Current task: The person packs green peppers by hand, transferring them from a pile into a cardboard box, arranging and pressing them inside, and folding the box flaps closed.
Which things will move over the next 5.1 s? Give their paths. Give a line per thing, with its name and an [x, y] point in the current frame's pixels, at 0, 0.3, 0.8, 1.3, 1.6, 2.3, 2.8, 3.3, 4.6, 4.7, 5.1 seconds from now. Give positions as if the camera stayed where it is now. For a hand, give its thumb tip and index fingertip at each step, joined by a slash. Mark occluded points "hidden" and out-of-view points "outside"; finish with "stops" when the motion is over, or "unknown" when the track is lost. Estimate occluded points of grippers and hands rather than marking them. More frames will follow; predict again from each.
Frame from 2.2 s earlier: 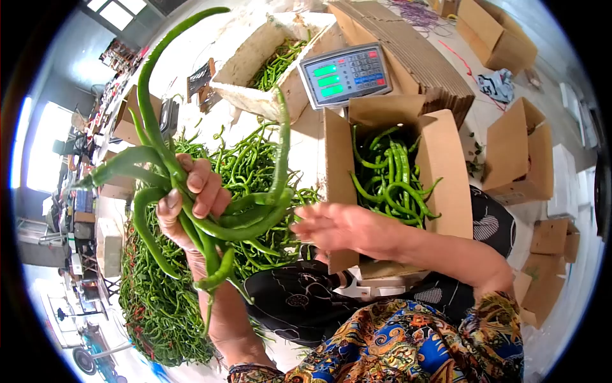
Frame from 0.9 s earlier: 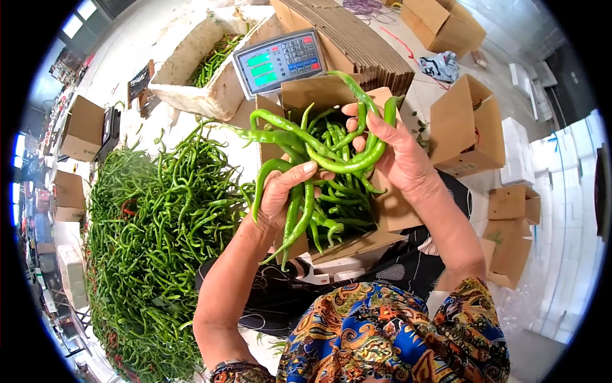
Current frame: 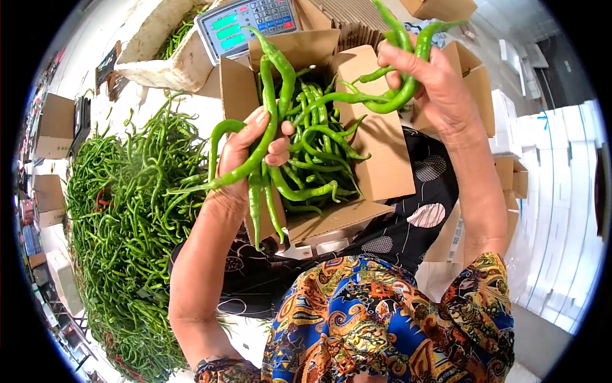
bunch of long green peppers: [268, 148] [276, 146] [298, 146] [306, 142] [308, 143] [318, 142] [322, 144] [310, 146] [305, 143] [309, 139] [304, 131]
left hand: [261, 113]/[283, 100] [276, 117]/[287, 102] [277, 131]/[262, 89] [196, 45]/[210, 54] [294, 147]/[280, 99] [294, 208]/[283, 197] [267, 200]/[266, 192] [301, 116]/[289, 109] [288, 155]/[282, 139] [299, 165]/[292, 153] [143, 163]/[139, 151]
right hand: [387, 52]/[376, 47] [369, 136]/[352, 97] [365, 71]/[357, 65] [332, 96]/[332, 93] [331, 149]/[338, 135] [357, 130]/[363, 120] [376, 117]/[370, 106] [329, 171]/[340, 161] [330, 156]/[332, 144] [341, 159]/[332, 147] [316, 203]/[311, 194]

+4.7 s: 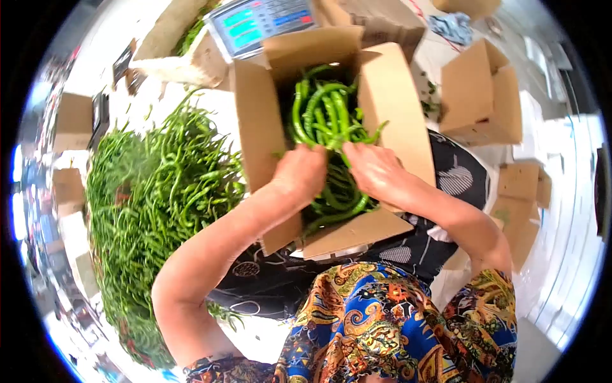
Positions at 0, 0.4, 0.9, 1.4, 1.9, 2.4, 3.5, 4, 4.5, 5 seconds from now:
bunch of curly green peppers: hidden hidden hidden [182, 184] [187, 178] [182, 192] [114, 233] [149, 267] [175, 260] [163, 267]
bent green pepper: hidden hidden hidden hidden hidden hidden [86, 163] [143, 146] [258, 72] hidden
left hand: [318, 171]/[312, 158] [158, 168]/[154, 154] [192, 212]/[169, 184] [195, 193]/[183, 164] [195, 181]/[195, 176] [184, 196]/[177, 191] [97, 229]/[95, 221] [130, 279]/[133, 264] [168, 267]/[167, 254] [156, 268]/[158, 255]
right hand: [362, 167]/[354, 155] [333, 218]/[327, 208] [311, 213]/[308, 203] [312, 202]/[312, 197] [311, 206]/[305, 199] [308, 205]/[303, 198] [285, 214]/[281, 206] [159, 145]/[157, 134] [242, 80]/[238, 96] [192, 235]/[149, 199]

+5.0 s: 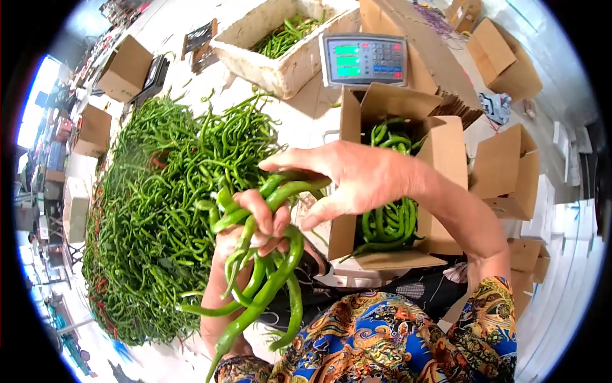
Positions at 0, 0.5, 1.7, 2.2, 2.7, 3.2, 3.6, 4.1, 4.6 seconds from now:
bunch of curly green peppers: [263, 239] [300, 226] [359, 200] [395, 198] [414, 192] [449, 177] [471, 177] [467, 180] [466, 176]
left hand: [259, 237]/[262, 225] [304, 225]/[311, 152] [353, 197]/[354, 143] [386, 206]/[375, 132] [396, 200]/[395, 148] [393, 195]/[396, 178] [394, 181]/[385, 179] [409, 155]/[418, 146] [370, 149]/[370, 140]
right hand: [307, 218]/[270, 169] [336, 146]/[327, 147] [362, 198]/[342, 162] [403, 189]/[378, 175] [416, 190]/[407, 170] [459, 169]/[447, 147] [468, 171]/[457, 156] [463, 184]/[449, 160] [457, 172]/[451, 153]

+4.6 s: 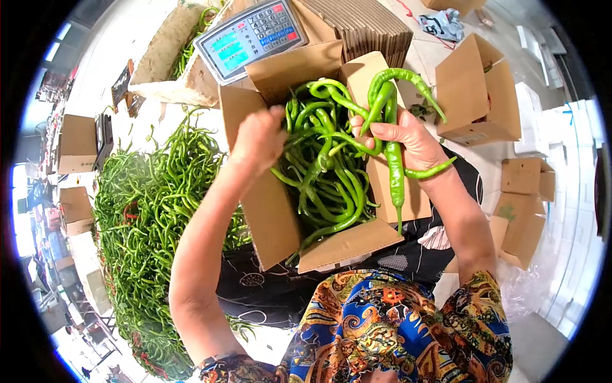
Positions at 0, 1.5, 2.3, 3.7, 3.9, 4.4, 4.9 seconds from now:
bunch of curly green peppers: [387, 129] [392, 117] [402, 115] [303, 100] [302, 100] [293, 137] [296, 111]
left hand: [280, 133]/[277, 123] [325, 175]/[311, 155] [311, 106]/[307, 101] [256, 164]/[257, 155] stops
right hand: [375, 127]/[362, 104] [384, 102]/[374, 86] [396, 99]/[381, 88] [318, 108]/[332, 101] [309, 104]/[323, 99] [318, 139]/[305, 138] [313, 105]/[307, 91]

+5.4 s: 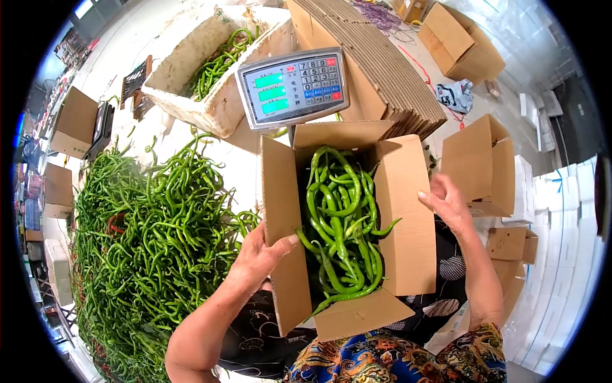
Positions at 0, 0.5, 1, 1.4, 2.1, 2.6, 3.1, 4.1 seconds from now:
bunch of curly green peppers: [335, 191] [363, 206] [351, 199] stops
long curved green pepper: hidden hidden hidden hidden [337, 250] [386, 254] [392, 269] [398, 265]
left hand: [297, 238]/[291, 223] [283, 239]/[282, 241] [275, 235]/[275, 229] [280, 239]/[280, 231] [283, 232]/[277, 214] [313, 248]/[314, 234] [349, 272]/[351, 251] [255, 209]/[273, 202]
right hand: [419, 194]/[426, 179] [409, 220]/[408, 205] [415, 212]/[409, 209] [415, 209]/[417, 204] [337, 249]/[338, 243] [387, 240]/[390, 241] [403, 246]/[391, 242] [434, 204]/[415, 205]

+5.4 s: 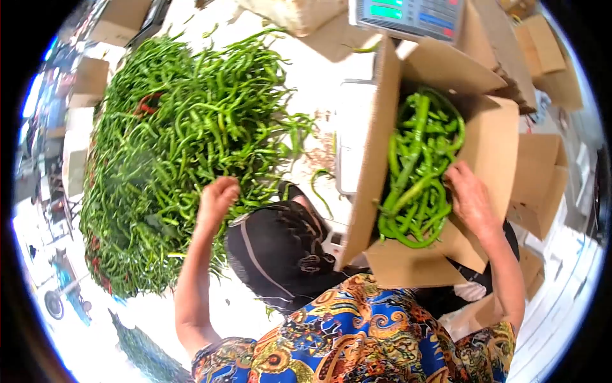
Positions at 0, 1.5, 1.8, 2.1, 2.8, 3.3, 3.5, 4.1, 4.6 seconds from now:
handful of green peppers: hidden [212, 116] [196, 107] [197, 77] [433, 155] [434, 173] [437, 166] stops
small bunch of green peppers: hidden hidden hidden hidden hidden [294, 131] [294, 131] [294, 131] [282, 129]
left hand: [235, 188]/[236, 182] [210, 120]/[205, 109] [167, 91]/[178, 84] [147, 59]/[185, 42] [451, 158]/[474, 142] [289, 123]/[291, 111] [290, 170]/[291, 164] [307, 144]/[289, 121] [279, 132]/[280, 123]
right hand: [454, 188]/[450, 177] [425, 196]/[424, 189] [424, 206]/[421, 197] [389, 208]/[387, 184] [480, 180]/[453, 185] [463, 201]/[463, 185] [469, 199]/[477, 173] [447, 172]/[457, 159] [448, 169]/[452, 154]

